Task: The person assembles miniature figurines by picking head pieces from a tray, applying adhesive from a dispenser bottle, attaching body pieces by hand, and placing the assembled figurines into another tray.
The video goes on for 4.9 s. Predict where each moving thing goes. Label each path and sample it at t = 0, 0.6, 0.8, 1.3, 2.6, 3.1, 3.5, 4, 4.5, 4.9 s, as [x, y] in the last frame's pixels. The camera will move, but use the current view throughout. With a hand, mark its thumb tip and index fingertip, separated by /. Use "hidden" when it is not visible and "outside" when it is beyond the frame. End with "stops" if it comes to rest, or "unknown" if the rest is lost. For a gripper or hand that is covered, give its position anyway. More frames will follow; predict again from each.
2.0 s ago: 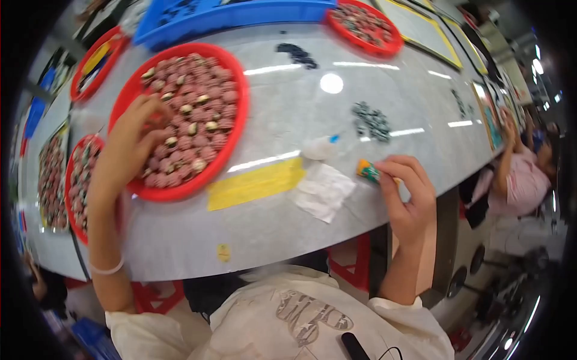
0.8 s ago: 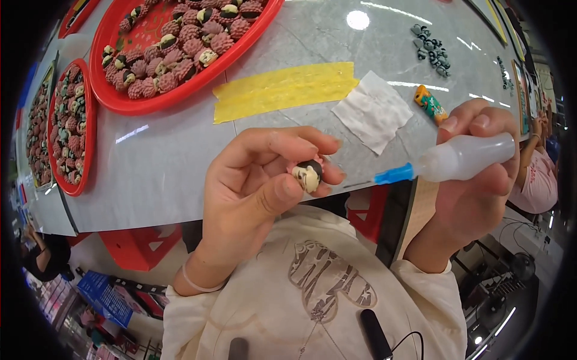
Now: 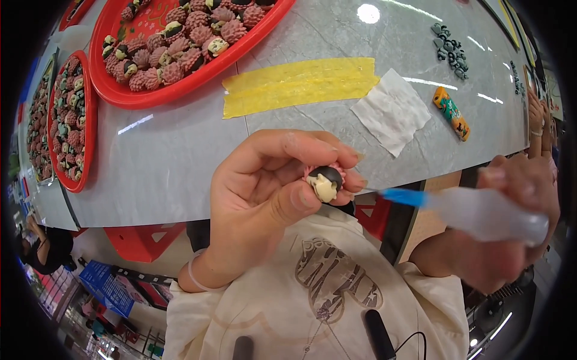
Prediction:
white glue bottle with blue needle tip: [478, 214] [394, 52] [394, 52] [394, 52] [394, 52] [394, 52] [394, 52] [394, 52] [475, 138] [470, 170]
pink-haired figurine head: [325, 182] [293, 169] [310, 161] [319, 184] [349, 213] [292, 195] hidden hidden hidden hidden
blue-grey figurine body: hidden hidden hidden hidden [376, 211] [304, 208] hidden hidden hidden hidden
pink-haired figurine head: hidden hidden hidden hidden hidden hidden hidden hidden [297, 159] [330, 195]
left hand: [324, 198]/[319, 144] [283, 180]/[278, 145] [290, 170]/[291, 130] [314, 202]/[305, 147] [343, 251]/[323, 188] [326, 268]/[316, 159] [73, 56]/[89, 23] [173, 12]/outside [305, 186]/[279, 118] [335, 220]/[319, 166]
right hand: [525, 215]/[524, 153] [454, 74]/[461, 56] [442, 62]/[447, 55] [446, 51]/[446, 39] [368, 234]/[402, 200] [309, 261]/[329, 210] [504, 144]/[482, 102] [437, 70]/[441, 43] [493, 164]/[474, 96] [511, 193]/[473, 116]

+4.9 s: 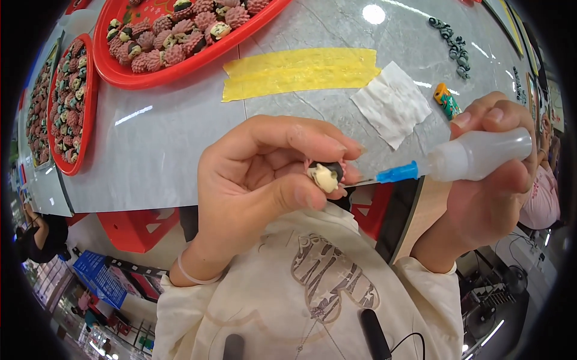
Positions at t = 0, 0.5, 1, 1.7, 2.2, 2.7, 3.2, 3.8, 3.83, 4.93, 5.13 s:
white glue bottle with blue needle tip: [473, 156] [465, 199] [389, 32] [395, 33] [395, 33] [395, 33] [395, 33] [410, 40] [425, 44] [518, 157] [461, 65]
pink-haired figurine head: [325, 175] [322, 168] [314, 166] [340, 151] [351, 171] [334, 158] hidden hidden hidden hidden hidden
blue-grey figurine body: hidden hidden hidden [466, 112] [377, 175] [356, 161] hidden hidden hidden hidden hidden
pink-haired figurine head: hidden hidden hidden hidden hidden hidden hidden [234, 98] [255, 109] [339, 161] [343, 164]
left hand: [331, 198]/[315, 147] [317, 187]/[314, 138] [307, 180]/[301, 145] [338, 162]/[325, 115] [349, 194]/[329, 134] [356, 220]/[328, 138] [49, 107]/[47, 85] [239, 133]/[228, 67] [251, 141]/[246, 73] [335, 177]/[333, 128] [327, 182]/[341, 133]
right hand: [515, 178]/[474, 105] [492, 231]/[512, 148] [389, 60]/[412, 25] [486, 123]/[462, 93] [381, 191]/[406, 166] [363, 172]/[383, 160] [486, 166]/[471, 108] [400, 61]/[398, 33] [422, 65]/[411, 35] [532, 208]/[525, 129] [459, 86]/[477, 62]

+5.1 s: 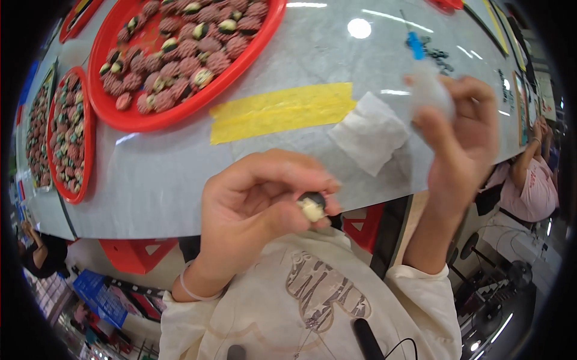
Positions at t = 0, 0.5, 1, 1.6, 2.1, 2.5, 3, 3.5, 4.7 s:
white glue bottle with blue needle tip: [430, 93] [382, 80] [382, 80] [382, 80] [382, 80] [382, 80] [382, 80] [382, 80] [436, 184]
pink-haired figurine head: [312, 206] [304, 205] [286, 209] [332, 221] [339, 220] [316, 210] hidden hidden hidden
blue-grey figurine body: hidden hidden [446, 120] [407, 190] [366, 220] [333, 211] hidden hidden hidden
pink-haired figurine head: hidden hidden hidden hidden hidden hidden hidden [125, 39] [292, 214]
left hand: [296, 224]/[312, 176] [292, 218]/[291, 179] [278, 220]/[274, 185] [332, 235]/[333, 184] [341, 241]/[331, 180] [342, 250]/[327, 178] [70, 95]/[76, 67] [121, 57]/[122, 33] [283, 236]/[289, 174]
right hand: [430, 112]/[450, 83] [428, 63]/[429, 55] [449, 133]/[446, 107] [424, 200]/[423, 166] [364, 241]/[389, 213] [329, 241]/[348, 218] [481, 179]/[459, 131] [428, 96]/[426, 70] [472, 227]/[444, 142]

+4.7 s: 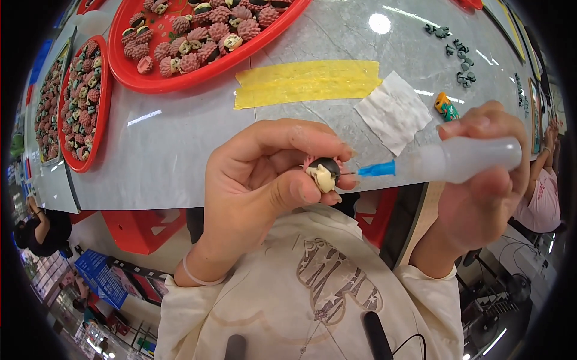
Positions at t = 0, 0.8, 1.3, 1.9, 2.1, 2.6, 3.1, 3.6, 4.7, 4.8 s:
white glue bottle with blue needle tip: [464, 159] [436, 69] [413, 67] stops
pink-haired figurine head: [323, 174] [322, 156] [320, 155] [341, 172] [345, 183] [341, 205] [344, 194] [290, 173] [46, 83] hidden
blue-grey figurine body: hidden hidden [448, 52] [446, 141] [406, 182] [374, 203] [364, 196] [296, 194] hidden hidden
pink-haired figurine head: hidden hidden hidden hidden hidden hidden hidden hidden [138, 4] [151, 42]
left hand: [317, 190]/[319, 137] [308, 177]/[321, 135] [305, 174]/[306, 134] [331, 191]/[337, 144] [338, 197]/[330, 145] [336, 239]/[327, 170] [352, 235]/[333, 174] [300, 244]/[309, 150] [139, 12]/outside [139, 46]/[165, 15]
right hand: [503, 197]/[471, 119] [438, 80]/[461, 58] [455, 62]/[453, 44] [462, 151]/[447, 120] [422, 202]/[427, 153] [361, 239]/[396, 201] [350, 222]/[389, 200] [372, 216]/[378, 162] [472, 104]/[471, 83] [449, 82]/[450, 60]

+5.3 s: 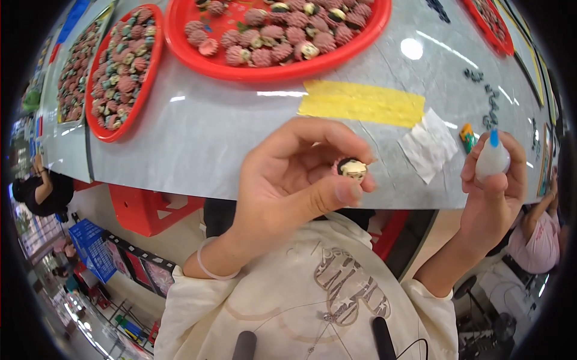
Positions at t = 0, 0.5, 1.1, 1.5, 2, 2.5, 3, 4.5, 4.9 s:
white glue bottle with blue needle tip: [492, 160] [483, 197] [473, 232] [501, 150] [461, 107] stops
pink-haired figurine head: [352, 169] [377, 196] [378, 195] [383, 194] [375, 192] [363, 190] [387, 202] [359, 195] [169, 96]
blue-grey figurine body: hidden hidden hidden hidden hidden [497, 133] [487, 184] [355, 211] [166, 110]
left hand: [359, 190]/[350, 142] [378, 205]/[373, 166] [379, 204]/[377, 168] [376, 202]/[383, 172] [370, 200]/[371, 172] [356, 200]/[359, 168] [384, 213]/[385, 175] [356, 245]/[370, 175] [170, 133]/[166, 82]
right hand: [502, 182]/[494, 130] [514, 220]/[489, 160] [478, 266]/[499, 195] [500, 179]/[509, 146] [485, 101]/[485, 79] [507, 139]/[506, 123] [497, 198]/[486, 169] [404, 233]/[414, 199] [422, 195]/[429, 167]

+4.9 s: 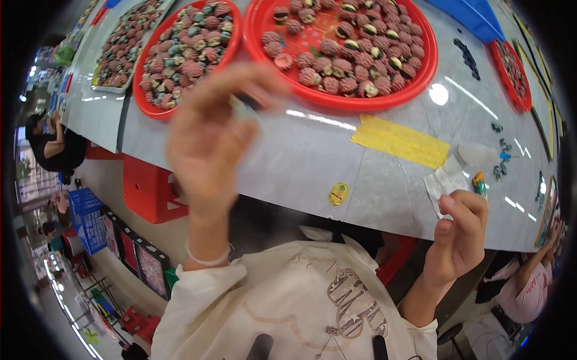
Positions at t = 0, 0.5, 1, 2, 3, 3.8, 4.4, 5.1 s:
left hand: [245, 133]/[244, 83] [197, 44]/[179, 29] [198, 53]/[174, 36] [185, 52]/[162, 37] [255, 46]/[254, 26] [377, 142]/[408, 114] [408, 206]/[427, 194] [397, 211]/[398, 202]
right hand: [438, 225]/[446, 201] [385, 95]/[365, 80] [312, 53]/[301, 44] [390, 139]/[377, 106] [390, 103]/[383, 61] [444, 225]/[460, 197] [509, 222]/[509, 211] [544, 164]/[537, 159]

